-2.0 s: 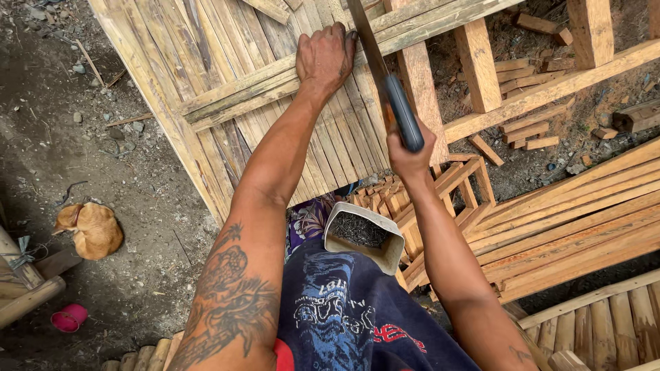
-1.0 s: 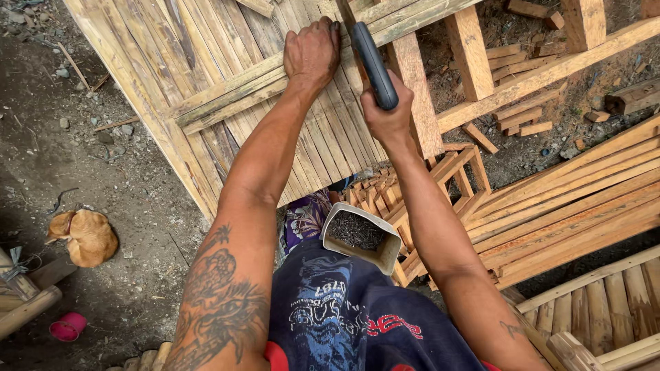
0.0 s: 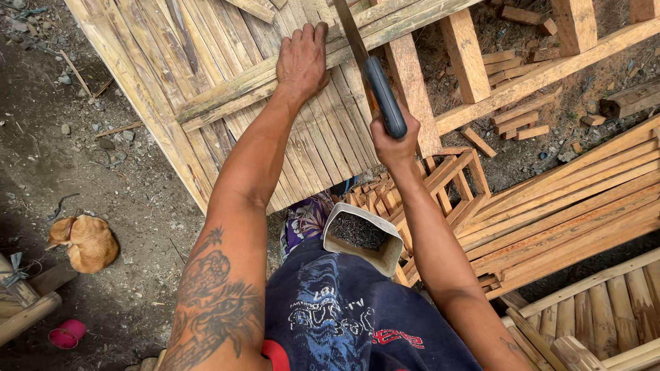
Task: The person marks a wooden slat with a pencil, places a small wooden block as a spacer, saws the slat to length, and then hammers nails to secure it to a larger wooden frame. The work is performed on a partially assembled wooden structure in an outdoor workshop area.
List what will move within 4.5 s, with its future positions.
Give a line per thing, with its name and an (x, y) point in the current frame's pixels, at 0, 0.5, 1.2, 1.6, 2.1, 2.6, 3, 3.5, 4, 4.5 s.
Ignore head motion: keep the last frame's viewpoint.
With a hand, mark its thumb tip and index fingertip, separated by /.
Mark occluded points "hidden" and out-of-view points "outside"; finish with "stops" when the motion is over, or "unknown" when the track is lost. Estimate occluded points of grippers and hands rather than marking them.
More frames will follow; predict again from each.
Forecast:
hand saw with black and orange handle: (369, 64) (387, 121) (361, 42) (371, 79) (372, 83) outside outside outside stops
bunch of short bamboo slat ends: (256, 87) (266, 93) (253, 90) (256, 88) (205, 30) outside outside outside outside outside
thick wooden spacer block: (407, 72) (407, 72) (407, 72) (407, 72) (407, 72) (407, 72) (407, 72) (407, 72) (389, 20) (268, 64)
left hand: (309, 69)/(316, 30) (318, 71)/(327, 35) (315, 62)/(321, 32) (313, 63)/(321, 36) (310, 73)/(304, 61) outside outside outside (354, 21)/(354, 10) (265, 89)/(255, 83)
right hand: (380, 134)/(379, 133) (393, 172)/(393, 160) (372, 110)/(371, 107) (384, 143)/(382, 139) (384, 131)/(384, 128) (285, 11)/(293, 8) outside outside (389, 83)/(416, 49) (274, 90)/(288, 53)

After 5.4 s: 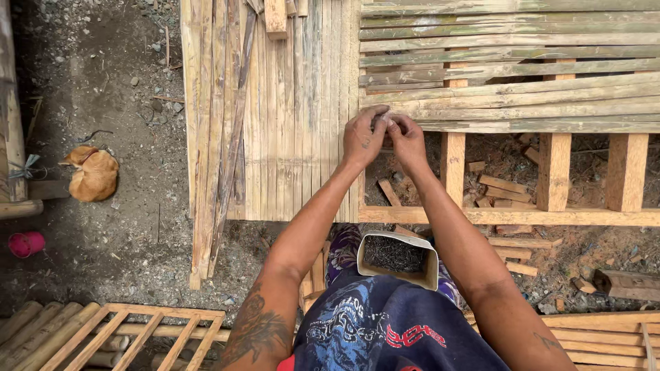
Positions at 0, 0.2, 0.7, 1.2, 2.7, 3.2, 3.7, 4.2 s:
left hand: (382, 120)/(384, 110) (459, 140)/(459, 129) (653, 182)/(652, 174) outside outside (650, 250)/(641, 242) outside outside
right hand: (389, 119)/(385, 116) (457, 138)/(451, 134) (627, 181)/(611, 186) outside outside outside outside outside

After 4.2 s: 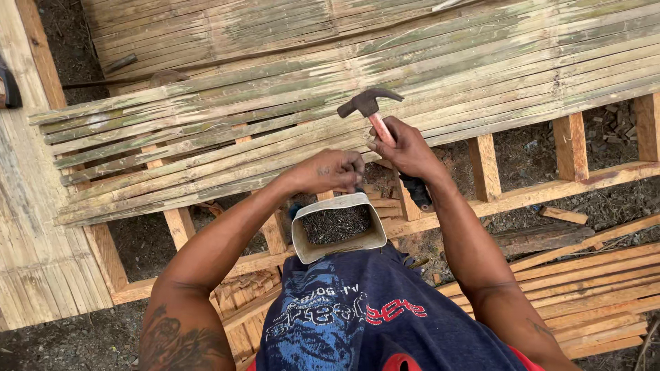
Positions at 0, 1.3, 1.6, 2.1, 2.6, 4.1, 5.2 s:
claw hammer with pink handle: (386, 136) (415, 47) (418, 39) (444, 41) (407, 65) (320, 102) (301, 65)
left hand: (355, 178)/(355, 176) (386, 36)/(386, 33) (370, 37)/(369, 26) (356, 52)/(355, 39) (346, 92)/(351, 64) (284, 56)/(282, 53) (287, 61)/(284, 59)
right hand: (367, 147)/(373, 134) (412, 76)/(414, 74) (416, 74)/(419, 79) (422, 69)/(421, 69) (404, 90)/(411, 95) (332, 119)/(338, 125) (320, 96)/(328, 100)

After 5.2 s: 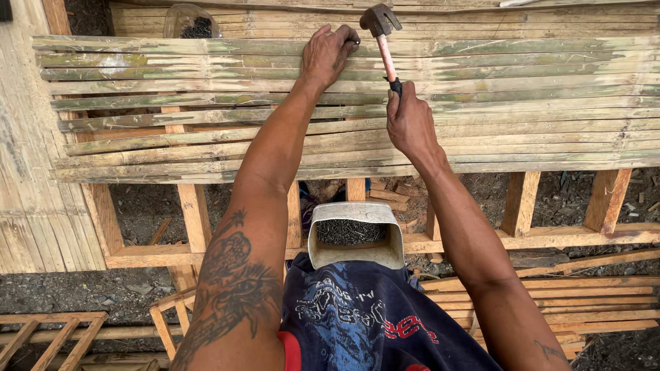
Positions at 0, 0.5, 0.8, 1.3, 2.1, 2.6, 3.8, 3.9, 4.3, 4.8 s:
claw hammer with pink handle: (390, 70) (400, 82) (395, 85) (409, 12) (394, 71) (390, 89) (313, 199) (311, 208) (290, 226) (318, 150)
left hand: (356, 47)/(352, 44) (342, 27)/(334, 40) (336, 37)/(326, 56) (329, 45)/(321, 66) (336, 31)/(323, 57) (337, 33)/(325, 59) (320, 233)/(325, 222) (316, 238)/(318, 231) (300, 249)/(300, 244) (276, 177)/(284, 169)
right hand: (392, 103)/(397, 109) (397, 107)/(398, 112) (398, 104)/(395, 112) (410, 25)/(420, 48) (390, 94)/(396, 87) (390, 99)/(397, 99) (318, 216)/(330, 206) (315, 222)/(328, 211) (290, 239)/(298, 222) (313, 172)/(323, 173)

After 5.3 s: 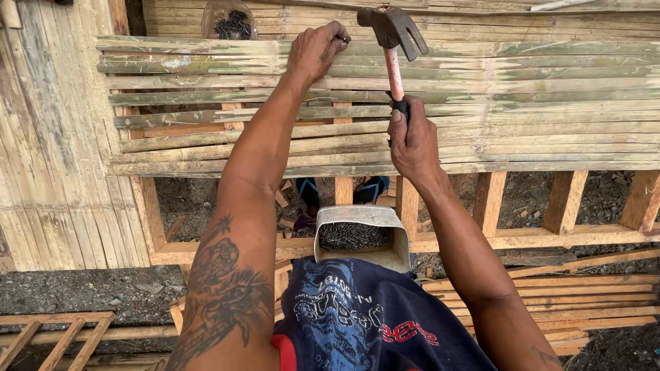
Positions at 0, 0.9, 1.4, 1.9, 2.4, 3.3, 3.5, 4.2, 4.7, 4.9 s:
claw hammer with pink handle: (395, 82) (423, 74) (370, 82) (386, 76) (337, 131) (299, 109) (282, 85) (247, 59) (248, 44) (234, 58)
left hand: (342, 38)/(343, 35) (321, 48)/(320, 41) (322, 42)/(321, 41) (319, 48)/(321, 35) (351, 231)/(347, 231) (305, 157)/(313, 147) (206, 48)/(202, 41) (219, 42)/(216, 36) (203, 46)/(204, 42) (202, 46)/(203, 43)
right hand: (395, 107)/(396, 103) (407, 104)/(405, 99) (376, 103)/(386, 105) (386, 102)/(393, 105) (343, 149)/(351, 148) (306, 129)/(317, 130) (292, 108)/(303, 112) (251, 77)/(258, 76) (250, 80)/(251, 74) (255, 87)/(268, 95)

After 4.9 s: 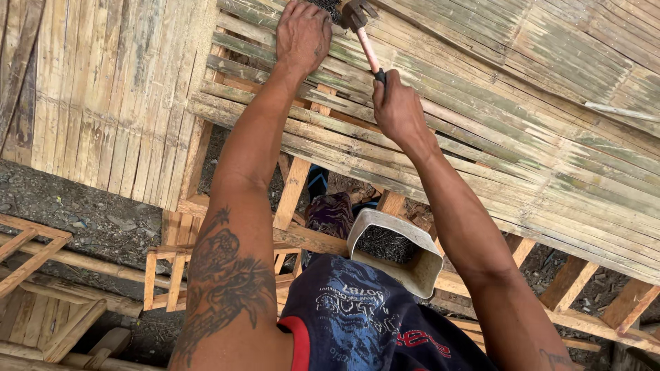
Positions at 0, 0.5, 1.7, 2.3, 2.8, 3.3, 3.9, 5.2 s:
claw hammer with pink handle: (371, 57) (423, 32) (402, 165) (345, 96) outside (285, 0) outside outside
left hand: (327, 27)/(325, 24) (325, 22)/(321, 12) (370, 245)/(368, 242) (283, 79)/(286, 70) outside/(219, 2) outside outside outside
right hand: (378, 91)/(383, 102) (405, 64)/(403, 64) (403, 186)/(408, 187) (354, 120)/(354, 115) (277, 4)/(280, 4) (296, 12)/(301, 18) outside outside

